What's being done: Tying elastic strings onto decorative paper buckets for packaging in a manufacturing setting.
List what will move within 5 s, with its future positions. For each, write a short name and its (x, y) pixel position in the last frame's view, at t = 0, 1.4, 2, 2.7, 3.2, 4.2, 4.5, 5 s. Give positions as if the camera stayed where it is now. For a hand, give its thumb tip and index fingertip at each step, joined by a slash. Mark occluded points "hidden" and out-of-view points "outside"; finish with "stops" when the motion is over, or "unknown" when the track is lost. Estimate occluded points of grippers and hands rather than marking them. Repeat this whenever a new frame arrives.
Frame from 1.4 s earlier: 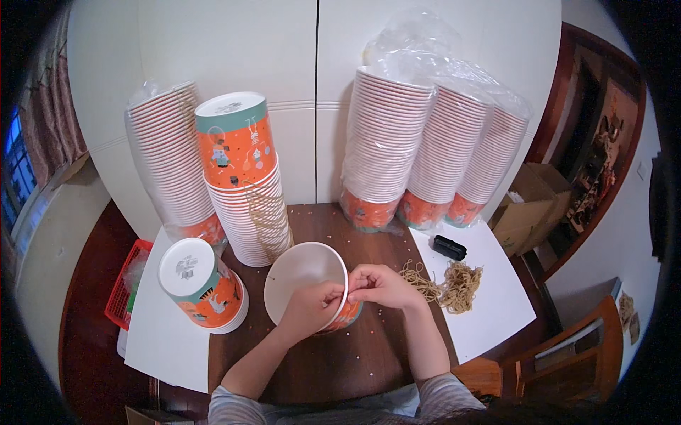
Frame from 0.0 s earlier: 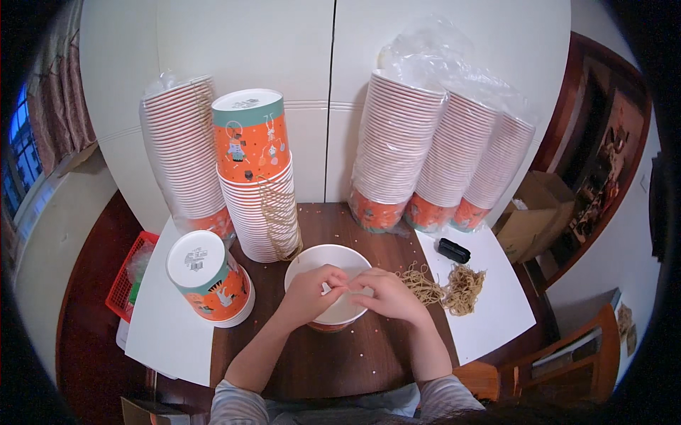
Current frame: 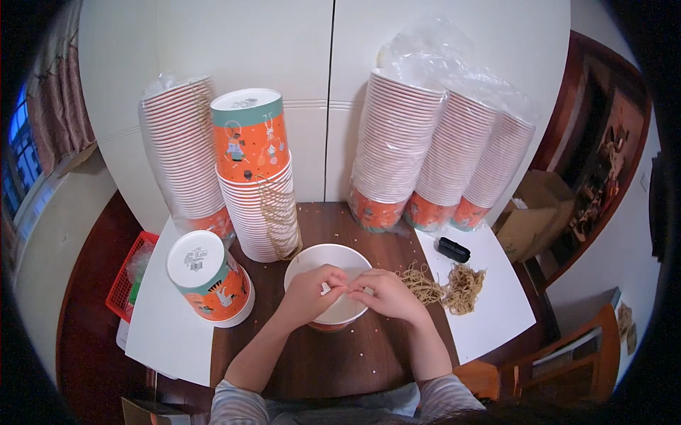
tan elastic string: (347, 289) (321, 320) (345, 308) (347, 280) (362, 277) (360, 290) (362, 287) (364, 285)
left hand: (343, 290)/(341, 277) (294, 303)/(296, 306) (329, 328)/(341, 318) (347, 292)/(347, 278) (362, 283)/(362, 282) (360, 275)/(360, 276) (363, 280)/(365, 280) (372, 291)/(372, 290)
right hand: (352, 299)/(353, 289) (351, 302)/(347, 300) (356, 299)/(353, 295) (360, 283)/(354, 277) (367, 277)/(368, 270) (368, 304)/(375, 302) (372, 293)/(369, 289) (371, 282)/(368, 276)

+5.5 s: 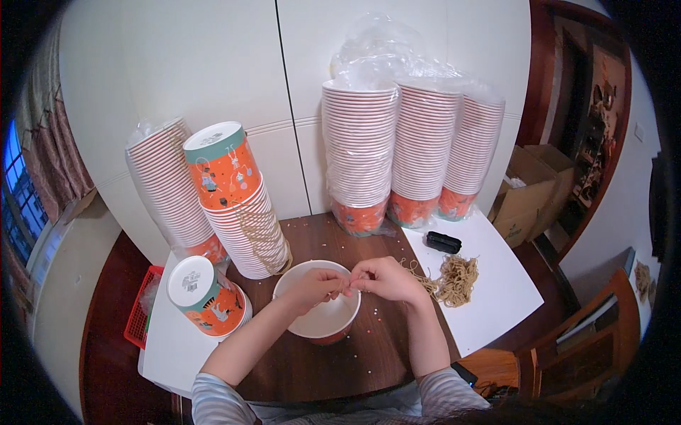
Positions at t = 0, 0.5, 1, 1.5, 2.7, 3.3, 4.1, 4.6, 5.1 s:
right hand: (355, 284)/(355, 280) (354, 301)/(352, 297) (347, 289)/(350, 279) (348, 286)/(349, 276) (349, 286)/(351, 274) (350, 287)/(351, 275) (352, 286)/(351, 277) (352, 287)/(350, 280) (350, 297)/(349, 285)

